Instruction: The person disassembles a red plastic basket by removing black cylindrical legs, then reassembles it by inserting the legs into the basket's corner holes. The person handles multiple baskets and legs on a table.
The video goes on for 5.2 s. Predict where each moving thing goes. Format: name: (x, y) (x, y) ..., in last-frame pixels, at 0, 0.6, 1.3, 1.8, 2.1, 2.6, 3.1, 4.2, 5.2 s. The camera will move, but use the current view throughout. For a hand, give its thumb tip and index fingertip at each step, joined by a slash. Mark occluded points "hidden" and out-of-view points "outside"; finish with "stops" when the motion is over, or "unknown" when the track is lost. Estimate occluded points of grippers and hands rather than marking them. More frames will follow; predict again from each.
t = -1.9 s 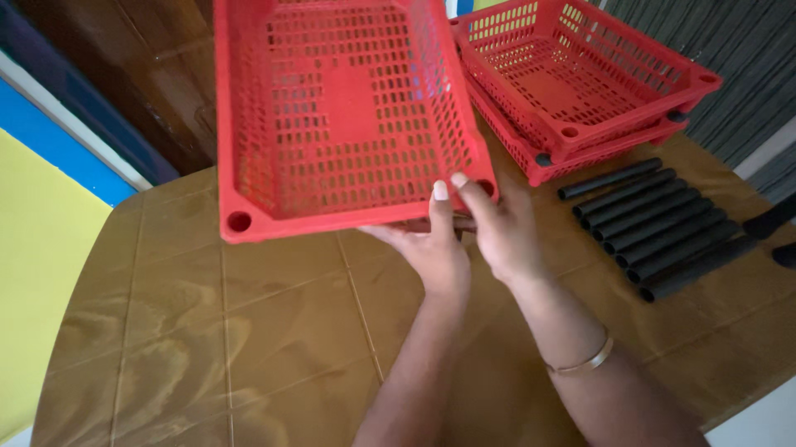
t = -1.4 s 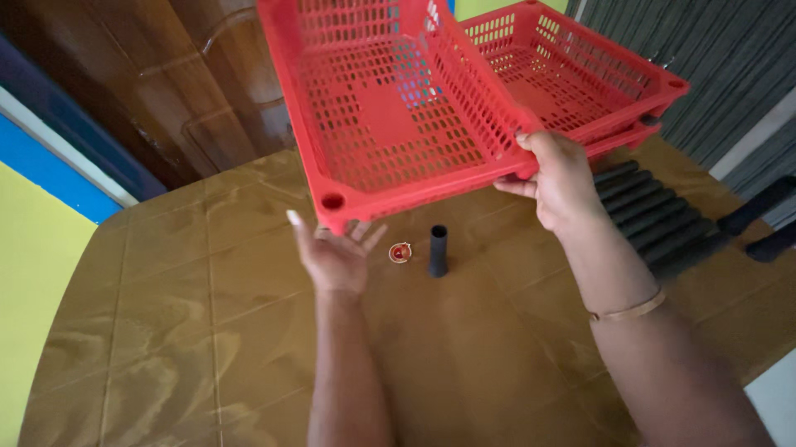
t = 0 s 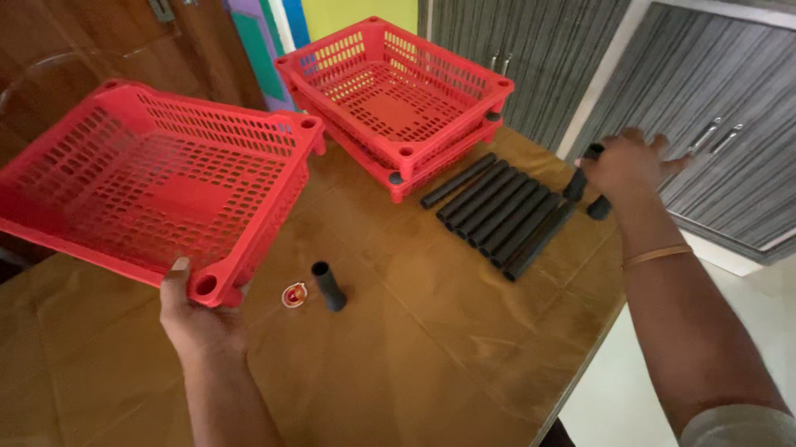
red plastic basket: (168, 192) (171, 209) (183, 203) (213, 198) (212, 197) (212, 194) (220, 195) (205, 185) (214, 191)
black flared plastic leg: (582, 174) (330, 296) (280, 312) (272, 317) (274, 317) (273, 318) (273, 320) (267, 316) (263, 323)
left hand: (177, 266)/(181, 243) (188, 255)/(178, 243) (217, 254)/(198, 245) (222, 258)/(214, 239) (231, 264)/(213, 243) (243, 263)/(222, 239) (246, 262)/(223, 235) (224, 268)/(211, 236) (229, 261)/(208, 232)
right hand: (582, 163)/(609, 144) (329, 307)/(330, 287) (282, 311)/(272, 299) (271, 314)/(267, 297) (279, 311)/(272, 291) (284, 306)/(272, 292) (283, 312)/(278, 294) (279, 317)/(270, 289) (282, 315)/(268, 302)

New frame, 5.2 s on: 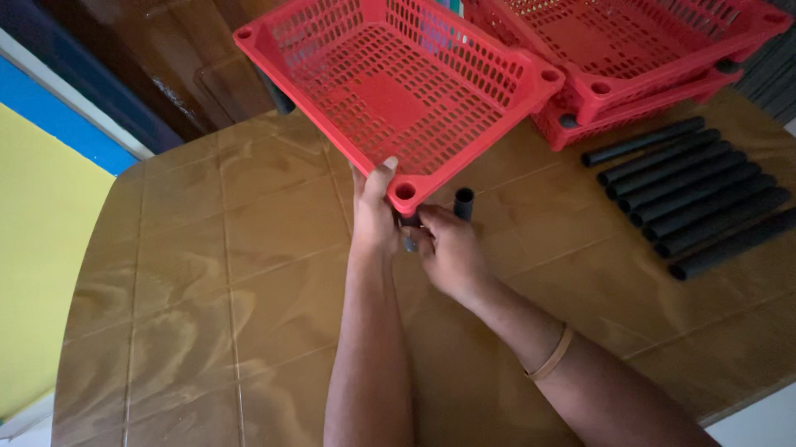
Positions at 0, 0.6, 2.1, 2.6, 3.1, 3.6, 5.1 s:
red plastic basket: (391, 92) (388, 99) (382, 108) (385, 118) stops
black flared plastic leg: (409, 231) (410, 229) (389, 238) (366, 251) stops
black flared plastic leg: (463, 207) (463, 207) (463, 207) (463, 207) (463, 207) (463, 207) (580, 119)
left hand: (388, 165)/(371, 133) (388, 171)/(378, 142) (362, 174)/(375, 159) (340, 181)/(358, 176) (326, 184)/(339, 175) (329, 183)/(346, 170) (324, 189)/(337, 179)
right hand: (417, 231)/(408, 214) (406, 231)/(409, 216) (522, 166)/(505, 172) (520, 167)/(508, 177) (524, 168)/(515, 179) (521, 171)/(516, 175) (545, 51)/(545, 70)

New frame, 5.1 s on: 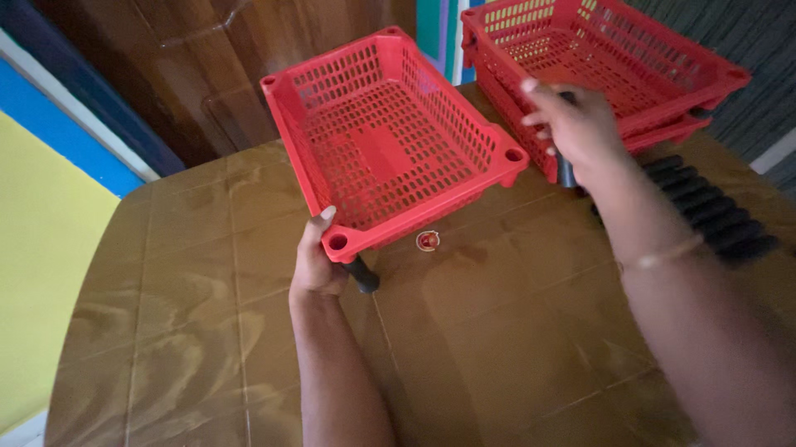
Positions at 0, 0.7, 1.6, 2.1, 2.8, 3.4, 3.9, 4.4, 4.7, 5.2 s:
red plastic basket: (387, 143) (421, 153) (414, 169) (413, 167) (409, 164) (401, 173) (392, 181) (389, 196) (394, 190) (400, 168)
black flared plastic leg: (362, 274) (355, 277) (331, 273) (329, 276) (307, 260) (300, 258) hidden hidden hidden hidden
black flared plastic leg: (566, 149) (557, 212) (525, 235) (527, 234) (521, 237) (499, 257) (479, 276) (500, 251) (485, 244) (452, 247)
left hand: (326, 211)/(338, 202) (319, 206)/(343, 196) (228, 209)/(280, 210) (249, 236)/(322, 228) (228, 246)/(286, 215) (196, 263)/(250, 227) (239, 210)/(243, 215) (254, 220)/(236, 209) (225, 209)/(242, 207) (280, 196)/(291, 180)
right hand: (532, 87)/(533, 103) (511, 154)/(497, 161) (499, 187)/(489, 179) (504, 189)/(495, 184) (495, 194)/(484, 192) (479, 208)/(471, 215) (468, 218)/(462, 240) (485, 192)/(478, 207) (476, 191)/(464, 188) (455, 195)/(455, 193)

